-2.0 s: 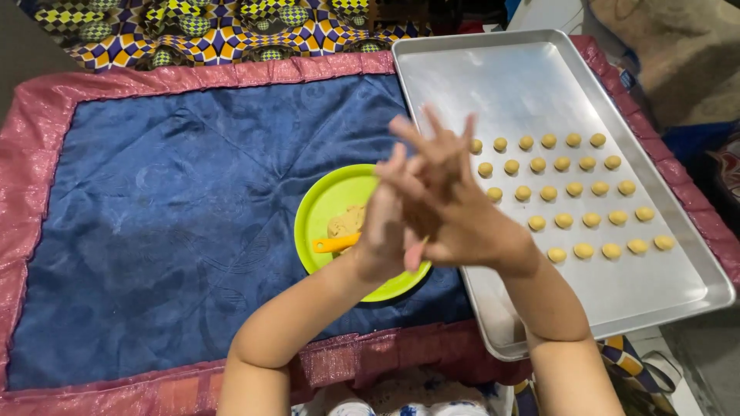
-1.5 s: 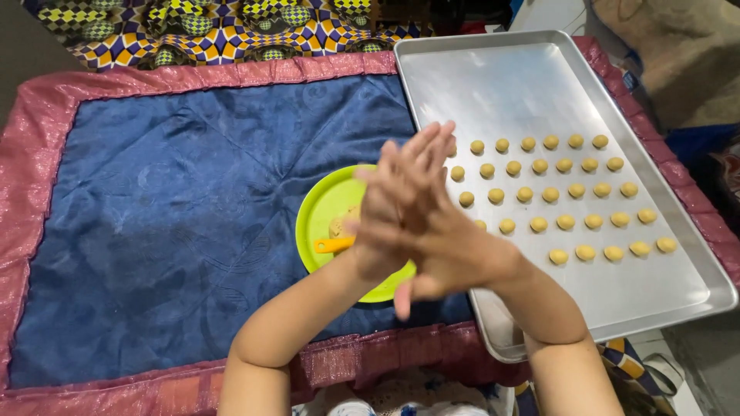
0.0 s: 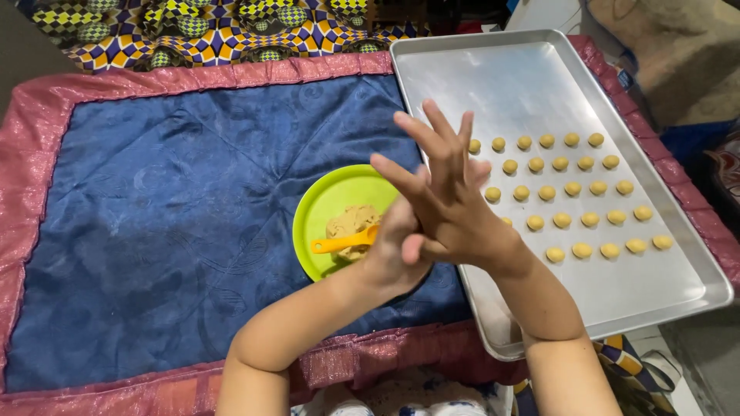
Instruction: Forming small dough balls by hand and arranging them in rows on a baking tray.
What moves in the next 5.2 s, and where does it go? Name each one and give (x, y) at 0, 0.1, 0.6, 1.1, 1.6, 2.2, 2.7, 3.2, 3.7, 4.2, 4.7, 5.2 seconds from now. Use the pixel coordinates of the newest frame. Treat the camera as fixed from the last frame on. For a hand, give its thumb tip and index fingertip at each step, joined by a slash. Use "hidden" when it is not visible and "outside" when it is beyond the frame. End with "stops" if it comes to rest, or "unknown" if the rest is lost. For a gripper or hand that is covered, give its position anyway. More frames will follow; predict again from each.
left hand: (426, 176)/(472, 160) (390, 196)/(424, 140) (379, 153)/(426, 125) (399, 194)/(436, 142) (430, 207)/(460, 161) (386, 164)/(416, 130) (435, 207)/(431, 145) (354, 188)/(368, 163) (429, 195)/(466, 160) (431, 215)/(428, 155) (389, 184)/(430, 130) (400, 250)/(454, 141)
right hand: (405, 256)/(371, 162) (389, 277)/(346, 193) (404, 319)/(339, 239) (398, 302)/(339, 219) (400, 251)/(359, 173) (402, 270)/(351, 190) (397, 319)/(334, 246) (399, 276)/(347, 197) (407, 231)/(374, 149) (393, 232)/(372, 163) (396, 287)/(339, 207) (397, 261)/(352, 181)

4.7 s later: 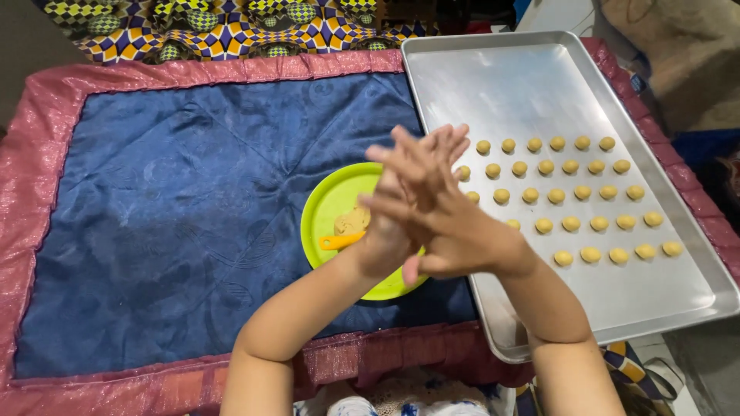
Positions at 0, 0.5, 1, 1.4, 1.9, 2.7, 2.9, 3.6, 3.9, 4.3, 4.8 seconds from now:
left hand: (403, 180)/(444, 128) (413, 247)/(469, 140) (417, 225)/(485, 157) (407, 233)/(477, 151) (442, 176)/(467, 154) (433, 205)/(477, 157) (410, 169)/(445, 135) (421, 175)/(452, 148) (418, 226)/(483, 164) (431, 199)/(470, 147) (411, 179)/(434, 139)
right hand: (407, 283)/(351, 202) (408, 257)/(365, 177) (412, 226)/(387, 147) (404, 226)/(374, 156) (410, 221)/(387, 139) (414, 234)/(384, 151) (408, 292)/(347, 214) (393, 213)/(382, 151) (407, 230)/(383, 150) (410, 228)/(380, 147) (401, 217)/(369, 170)

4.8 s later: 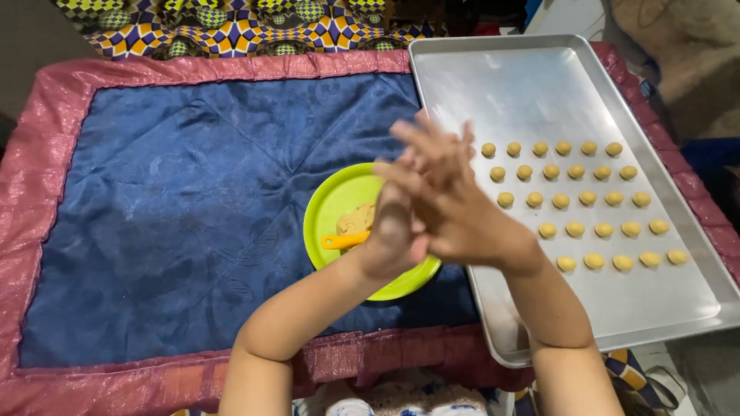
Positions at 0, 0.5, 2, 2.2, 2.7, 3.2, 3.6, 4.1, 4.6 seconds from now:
left hand: (416, 180)/(441, 140) (432, 260)/(454, 151) (458, 232)/(417, 137) (442, 251)/(461, 154) (418, 149)/(478, 150) (408, 185)/(451, 130) (405, 199)/(446, 131) (426, 269)/(462, 133) (452, 177)/(476, 154)
right hand: (405, 218)/(374, 170) (408, 261)/(368, 190) (395, 294)/(362, 208) (417, 270)/(373, 184) (409, 251)/(378, 170) (405, 299)/(353, 212) (410, 296)/(354, 215) (418, 271)/(370, 190) (414, 227)/(395, 144)

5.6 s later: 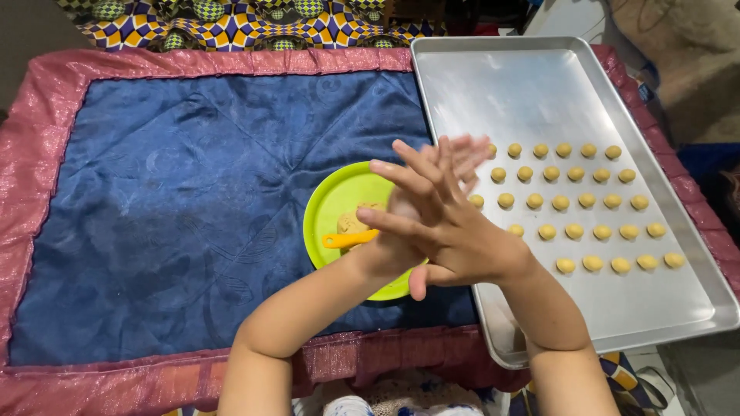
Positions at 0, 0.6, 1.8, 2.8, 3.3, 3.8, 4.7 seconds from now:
small yellow dough ball: hidden hidden hidden hidden hidden (406, 171) (453, 167)
left hand: (425, 197)/(458, 132) (450, 173)/(476, 162) (456, 170)/(486, 160) (423, 172)/(452, 127) (434, 262)/(471, 130) (391, 125)/(433, 108) (455, 180)/(470, 127)
right hand: (417, 256)/(376, 177) (428, 225)/(406, 136) (427, 227)/(407, 137) (419, 274)/(364, 196) (406, 222)/(402, 148) (406, 195)/(406, 147) (443, 175)/(452, 147)

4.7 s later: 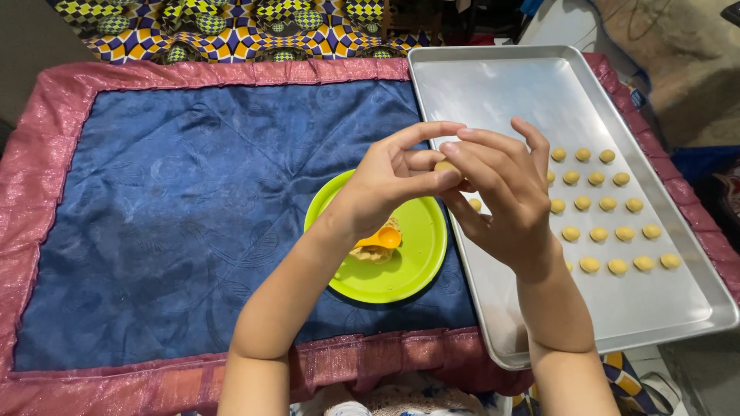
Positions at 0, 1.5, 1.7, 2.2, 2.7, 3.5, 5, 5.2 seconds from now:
small yellow dough ball: (446, 170) (448, 178) (436, 178) (436, 179) (440, 180) (448, 182) (454, 157) (524, 121)
left hand: (448, 182)/(462, 130) (450, 187)/(468, 156) (446, 191)/(462, 146) (443, 197)/(458, 146) (444, 189)/(452, 151) (437, 184)/(457, 152) (433, 145)/(467, 130) (434, 131)/(469, 119)
right hand: (437, 177)/(444, 149) (425, 186)/(442, 160) (430, 177)/(437, 168) (431, 175)/(437, 168) (423, 177)/(428, 169) (422, 188)/(440, 157) (447, 159)/(465, 151) (510, 130)/(541, 87)

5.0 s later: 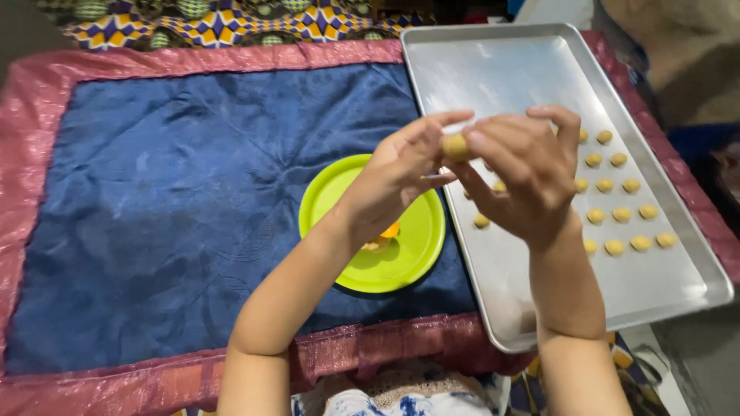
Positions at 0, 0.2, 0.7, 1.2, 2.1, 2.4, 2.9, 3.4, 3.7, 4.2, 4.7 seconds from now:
small yellow dough ball: (456, 147) (528, 108) (550, 219) (544, 237) (536, 246) (521, 247) (521, 247) (521, 247) (521, 247) (521, 247) hidden
orange measuring spoon: (390, 231) (390, 231) (390, 231) (390, 231) (390, 231) (390, 231) (390, 231) (315, 182) (301, 176) (303, 183) (304, 186)
left hand: (435, 135)/(469, 118) (436, 119)/(471, 107) (463, 119)/(494, 109) (478, 119)/(507, 113) (472, 138)/(510, 123) (446, 181)/(473, 149) (357, 224)/(353, 201) (311, 189)/(306, 186) (295, 183)/(291, 184) (295, 187)/(294, 192) (297, 188)/(297, 193)
right hand: (449, 148)/(467, 140) (513, 117)/(547, 72) (557, 226)/(548, 214) (553, 223)/(543, 202) (565, 251)/(540, 236) (546, 235)/(522, 217) (425, 207)/(415, 196) (362, 215)/(348, 193) (350, 241)/(341, 210) (347, 224)/(334, 211) (369, 181)/(349, 175)

